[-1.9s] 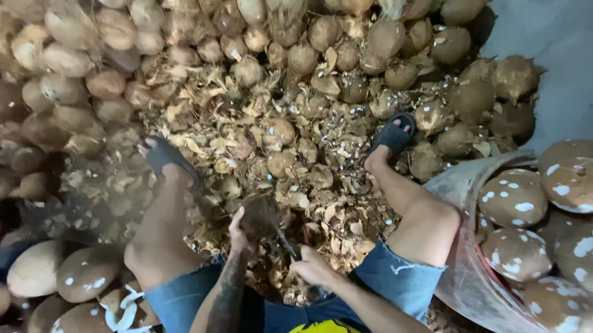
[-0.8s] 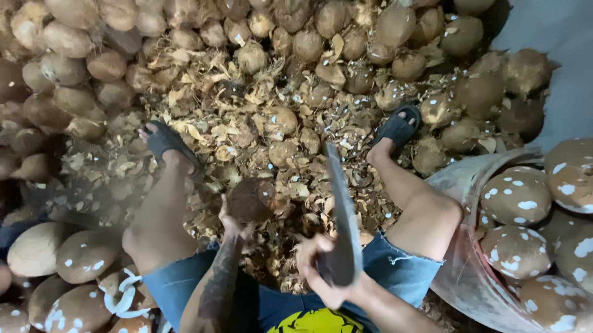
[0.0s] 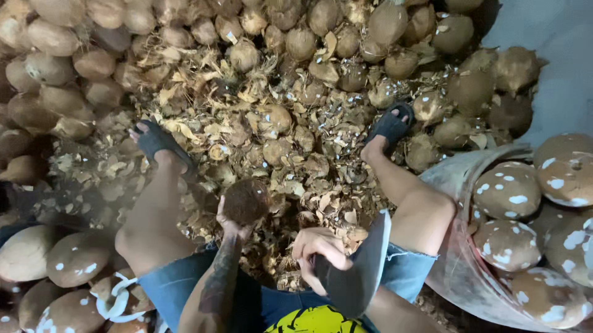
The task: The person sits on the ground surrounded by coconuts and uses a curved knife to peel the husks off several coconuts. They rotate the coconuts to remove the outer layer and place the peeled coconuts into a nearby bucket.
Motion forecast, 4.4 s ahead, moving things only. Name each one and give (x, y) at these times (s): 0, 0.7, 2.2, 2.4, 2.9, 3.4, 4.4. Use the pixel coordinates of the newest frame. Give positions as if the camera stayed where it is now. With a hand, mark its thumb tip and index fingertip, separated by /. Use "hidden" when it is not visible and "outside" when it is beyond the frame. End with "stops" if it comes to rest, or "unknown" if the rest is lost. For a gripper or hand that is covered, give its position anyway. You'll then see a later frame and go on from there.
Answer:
curved knife: (361, 273) (291, 231) (280, 231) (293, 218) (301, 217) (299, 238) (329, 240)
left hand: (221, 200)/(241, 189) (221, 196)/(237, 185) (234, 195)/(248, 193) (233, 195)/(246, 191) (218, 196)/(239, 186) (225, 195)/(242, 187) (233, 195)/(246, 188)
right hand: (301, 254)/(308, 265) (293, 263)/(297, 263) (287, 262)/(284, 256) (289, 250)/(290, 250) (302, 253)/(304, 254) (303, 264)/(298, 258) (302, 261)/(305, 265)

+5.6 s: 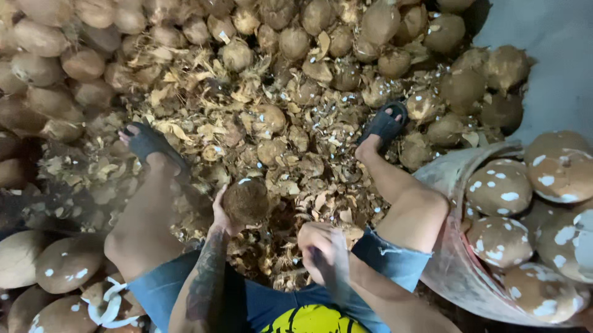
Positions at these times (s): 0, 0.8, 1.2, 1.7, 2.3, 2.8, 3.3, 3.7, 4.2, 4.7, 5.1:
brown coconut: (246, 201) (246, 204) (245, 205) (244, 205) (251, 210) (184, 205) outside outside outside outside outside
curved knife: (334, 268) (287, 229) (286, 235) (334, 275) (295, 222) (259, 239) outside outside outside outside outside
left hand: (226, 191)/(250, 192) (228, 191)/(247, 192) (224, 192)/(244, 193) (224, 191)/(244, 190) (234, 197)/(251, 199) (138, 220)/(175, 188) outside outside outside outside outside
right hand: (298, 248)/(299, 251) (298, 264)/(300, 263) (309, 271)/(300, 271) (307, 262)/(306, 260) (296, 253)/(301, 258) (278, 288)/(286, 293) outside outside outside outside outside

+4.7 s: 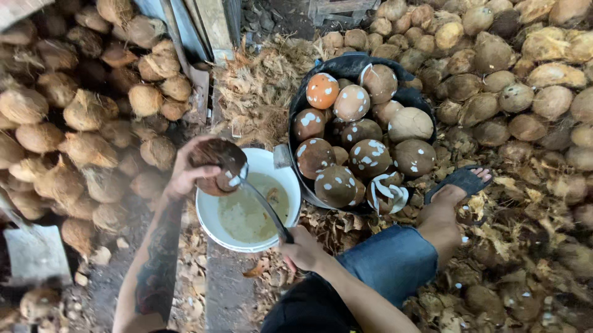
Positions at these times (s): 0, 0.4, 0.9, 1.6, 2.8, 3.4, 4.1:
brown coconut: (219, 166) (224, 175) (228, 190) (238, 200) (255, 188) stops
curved knife: (271, 216) (277, 214) (281, 208) (289, 205) (294, 201) stops
left hand: (217, 177)/(219, 145) (237, 190)/(224, 153) (244, 198)/(227, 169) (265, 196)/(232, 182) (281, 191)/(252, 169) stops
right hand: (277, 258)/(288, 266) (289, 257)/(295, 266) (297, 246)/(297, 245) (306, 242)/(307, 234) (306, 233)/(308, 229) (306, 229)/(306, 230) (301, 229)/(307, 226)

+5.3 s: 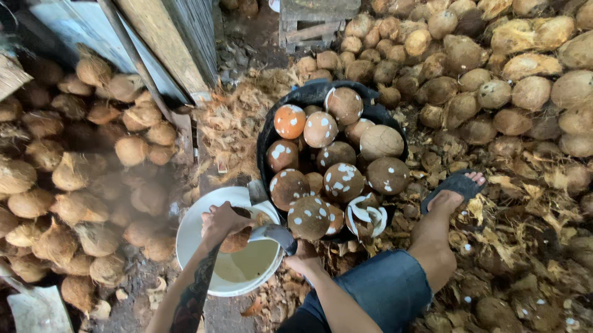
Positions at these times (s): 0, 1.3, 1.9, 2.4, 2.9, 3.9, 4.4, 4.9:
brown coconut: (233, 230) (199, 231) (224, 175) (462, 182) (469, 304) (454, 298) (461, 302) (453, 304)
curved knife: (278, 235) (279, 232) (295, 221) (509, 330) outside outside outside outside
left hand: (258, 226)/(229, 211) (221, 248)/(200, 214) (207, 160)/(230, 151) (425, 155)/(474, 168) (480, 286)/(477, 298) (459, 279)/(459, 293) (464, 281)/(467, 294) (466, 286)/(459, 292)
right hand: (291, 261)/(295, 250) (288, 272)/(293, 256) (294, 253)/(297, 247) (437, 324)/(450, 329) outside outside outside outside

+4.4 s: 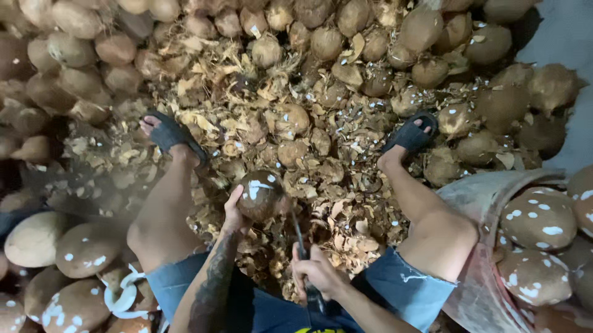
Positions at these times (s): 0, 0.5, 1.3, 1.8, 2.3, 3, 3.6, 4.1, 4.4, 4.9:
brown coconut: (259, 195) (259, 202) (265, 203) (265, 207) (257, 202) (262, 201) (253, 200) stops
curved knife: (300, 240) (295, 233) (297, 241) (296, 249) (303, 232) (300, 235) (312, 220) (313, 238) (377, 290) (325, 223)
left hand: (240, 188)/(256, 184) (243, 191)/(253, 189) (254, 192)/(264, 192) (250, 193)/(266, 195) (236, 190)/(255, 192) (238, 189)/(254, 186) (227, 188)/(247, 184) (227, 189)/(254, 187) (239, 193)/(252, 191) (233, 190)/(250, 192)
right hand: (296, 279)/(297, 269) (299, 262)/(298, 262) (285, 280)/(293, 277) (296, 298)/(302, 295) (311, 264)/(309, 263) (301, 264)/(307, 270) (301, 271)/(304, 268) (310, 261)/(312, 264) (334, 279)/(333, 295) (309, 261)/(311, 265)

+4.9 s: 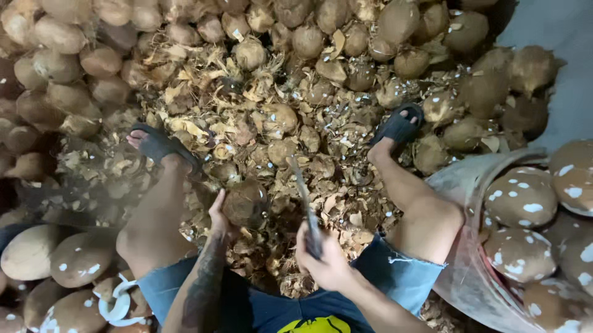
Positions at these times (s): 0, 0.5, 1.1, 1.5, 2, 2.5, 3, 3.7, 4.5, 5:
brown coconut: (246, 203) (244, 203) (247, 207) (234, 200) (250, 202) stops
curved knife: (309, 215) (288, 220) (280, 234) (275, 233) (335, 271) (308, 208) (359, 295) (292, 229) (288, 228) (278, 231)
left hand: (221, 193)/(240, 193) (218, 194)/(236, 189) (226, 195)/(237, 192) (204, 189)/(233, 182) (234, 194)/(248, 190) (217, 189)/(246, 190) (225, 192)/(246, 190) (231, 197)/(238, 197) (233, 193)/(252, 194) (230, 190)/(237, 193)
right hand: (297, 253)/(299, 256) (295, 255)/(301, 258) (287, 269)/(295, 272) (279, 275)/(287, 271) (304, 256)/(301, 256) (300, 245)/(303, 249) (307, 261)/(304, 264) (319, 257)/(315, 264) (297, 259)/(302, 259) (279, 272)/(282, 268)

